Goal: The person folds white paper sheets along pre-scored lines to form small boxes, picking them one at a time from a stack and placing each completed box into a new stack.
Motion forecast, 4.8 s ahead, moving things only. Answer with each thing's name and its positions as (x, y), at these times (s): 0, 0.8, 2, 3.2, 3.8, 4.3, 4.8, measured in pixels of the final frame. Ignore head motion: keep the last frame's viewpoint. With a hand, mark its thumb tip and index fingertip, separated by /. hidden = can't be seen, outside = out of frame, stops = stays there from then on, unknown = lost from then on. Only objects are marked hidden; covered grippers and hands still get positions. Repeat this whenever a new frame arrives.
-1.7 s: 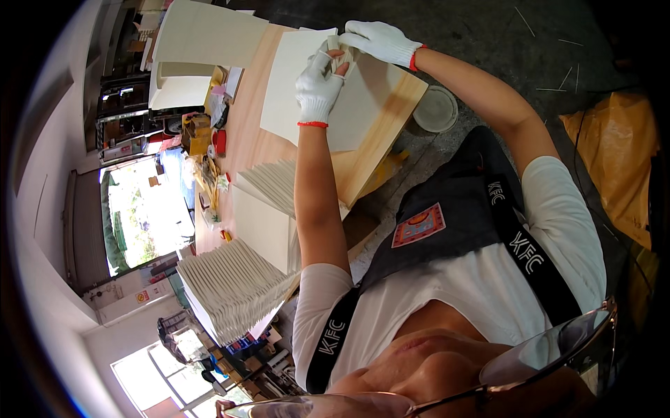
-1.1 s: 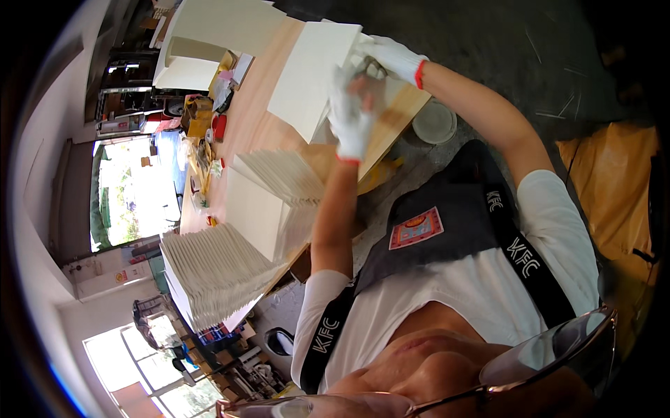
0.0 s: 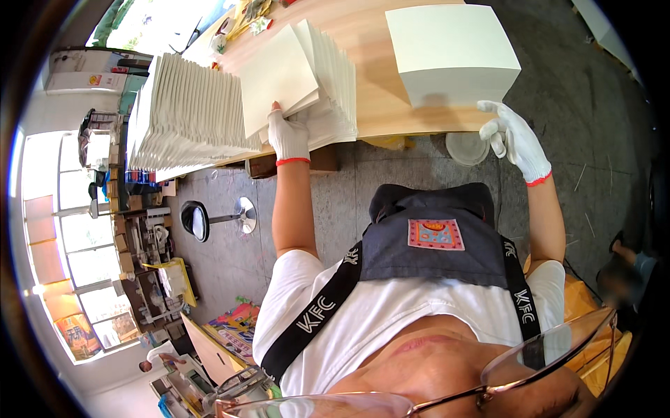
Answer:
bunch of white paper sheets: hidden hidden hidden (458, 29) (441, 29) stops
left hand: (274, 102)/(274, 97) (385, 163)/(395, 160) (385, 173)/(389, 172) (466, 28)/(474, 27) (478, 40)/(488, 33) (485, 44)/(488, 25) (483, 53)/(486, 37)
right hand: (501, 106)/(481, 107) (455, 269)/(456, 266) (452, 233)/(453, 238) (508, 51)/(521, 59) (513, 26)/(509, 38) (520, 35)/(512, 38) (520, 35)/(513, 38)

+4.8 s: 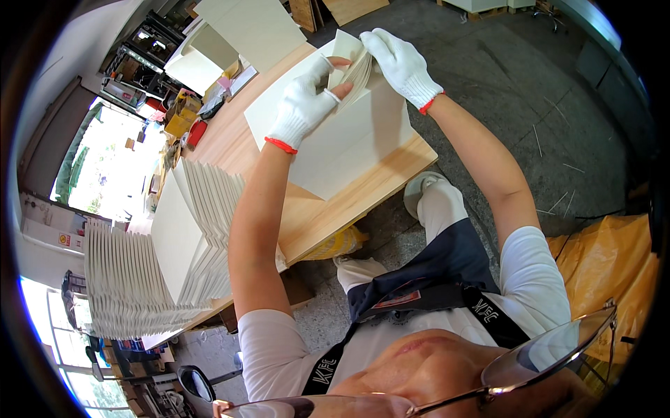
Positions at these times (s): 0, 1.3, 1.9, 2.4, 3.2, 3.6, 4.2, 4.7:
left hand: (348, 89)/(343, 70) (349, 93)/(352, 69) (347, 82)/(349, 60) (359, 86)/(351, 66) (358, 88)/(352, 71) (351, 75)/(354, 57) (356, 81)/(360, 63) (357, 85)/(359, 72)
right hand: (367, 36)/(370, 50) (368, 38)/(373, 51) (372, 67)/(392, 63) (366, 43)/(373, 56) (369, 46)/(374, 51) (368, 47)/(375, 53) (371, 47)/(381, 58) (376, 51)/(386, 62)

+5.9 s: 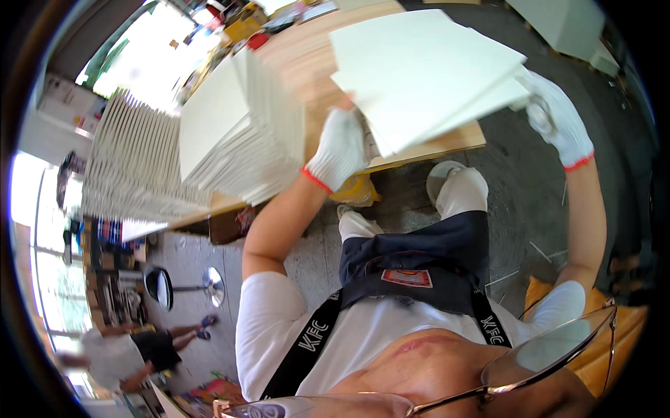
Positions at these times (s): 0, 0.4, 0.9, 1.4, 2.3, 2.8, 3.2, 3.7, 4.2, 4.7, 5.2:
bunch of white paper sheets: (424, 78) (245, 76) (198, 108) (206, 110) stops
left hand: (354, 94)/(380, 102) (228, 111)/(242, 90) (192, 123)/(200, 118) (339, 127)/(328, 85) (436, 46)/(441, 31) (434, 41)/(440, 24) (441, 51)/(443, 36) (433, 40)/(442, 34) (443, 54)/(443, 38) (444, 57)/(450, 39) (435, 55)/(457, 37)
right hand: (524, 76)/(510, 81) (531, 83)/(502, 80) (525, 96)/(498, 90) (512, 61)/(500, 65) (465, 18)/(464, 37) (467, 23)/(467, 38) (468, 25)/(465, 31) (468, 23)/(467, 38) (470, 24)/(469, 36) (465, 27)/(469, 37) (478, 42)/(487, 57)

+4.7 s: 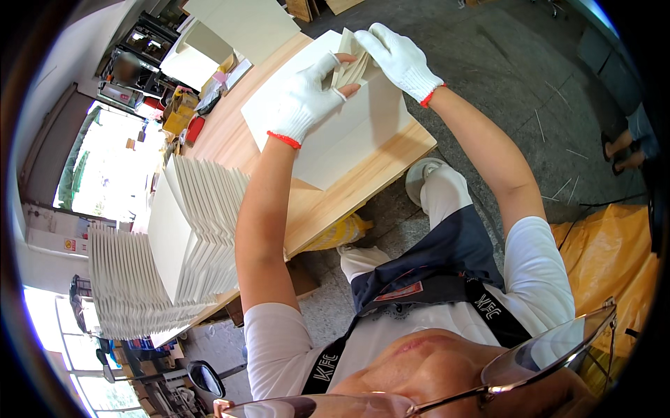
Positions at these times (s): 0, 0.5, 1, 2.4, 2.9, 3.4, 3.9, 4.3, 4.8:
left hand: (352, 82)/(351, 60) (342, 85)/(355, 54) (345, 75)/(346, 55) (362, 87)/(351, 44) (356, 86)/(349, 52) (346, 73)/(349, 51) (350, 80)/(350, 65) (353, 81)/(351, 63) (346, 74)/(355, 68)
right hand: (359, 37)/(371, 43) (380, 46)/(397, 54) (357, 45)/(373, 50) (363, 38)/(370, 46) (367, 39)/(370, 44) (375, 44)/(380, 46) (366, 44)/(369, 46) (367, 43)/(373, 45) (364, 51)/(372, 50)

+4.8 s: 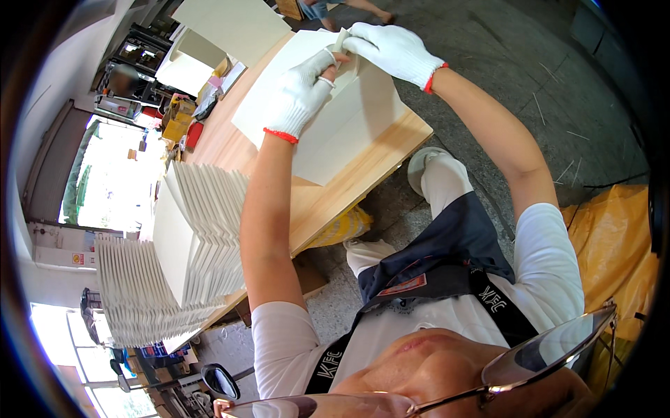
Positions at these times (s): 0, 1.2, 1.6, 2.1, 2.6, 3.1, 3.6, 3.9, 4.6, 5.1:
bunch of white paper sheets: (283, 87) (341, 122) (182, 224) (161, 236) (166, 240) stops
tall squared stack of white paper: (331, 117) (331, 117) (331, 117) (331, 117) (331, 117) (327, 106) (344, 116) stops
left hand: (335, 69)/(344, 62) (289, 176)/(314, 160) (181, 263)/(182, 243) (167, 252)/(167, 244) (243, 275)/(228, 248) (291, 158)/(297, 147) (297, 75)/(299, 63) (334, 70)/(335, 61) (354, 75)/(345, 52) (342, 68)/(342, 51)
right hand: (351, 44)/(360, 43) (428, 62)/(417, 76) (427, 89)/(401, 105) (426, 103)/(403, 120) (426, 72)/(408, 80) (393, 62)/(390, 72) (375, 48)/(400, 49) (353, 47)/(378, 40) (363, 28)/(364, 40) (360, 31)/(364, 38)

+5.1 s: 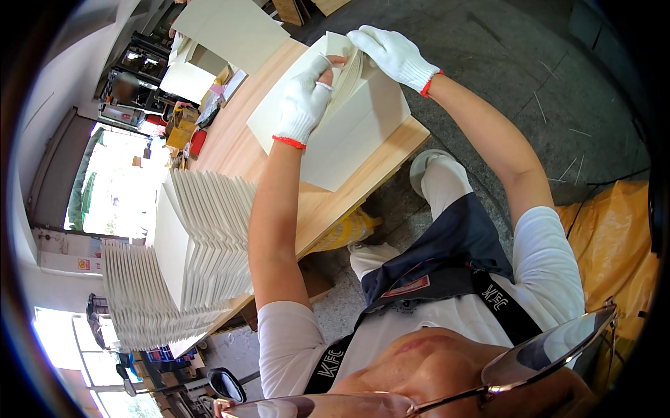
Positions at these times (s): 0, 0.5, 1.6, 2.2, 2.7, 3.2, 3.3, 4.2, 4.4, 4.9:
left hand: (336, 75)/(336, 59) (333, 72)/(333, 53) (338, 77)/(341, 64) (348, 87)/(346, 60) (343, 78)/(342, 56) (343, 78)/(341, 58) (348, 80)/(343, 60) (348, 82)/(346, 65) (339, 72)/(344, 57) (342, 75)/(349, 59)
right hand: (353, 38)/(358, 44) (353, 37)/(359, 44) (350, 41)/(358, 45) (356, 39)/(358, 40) (367, 65)/(381, 59) (354, 42)/(357, 48) (358, 44)/(356, 47) (361, 47)/(358, 43) (357, 43)/(362, 48) (373, 58)/(386, 57)

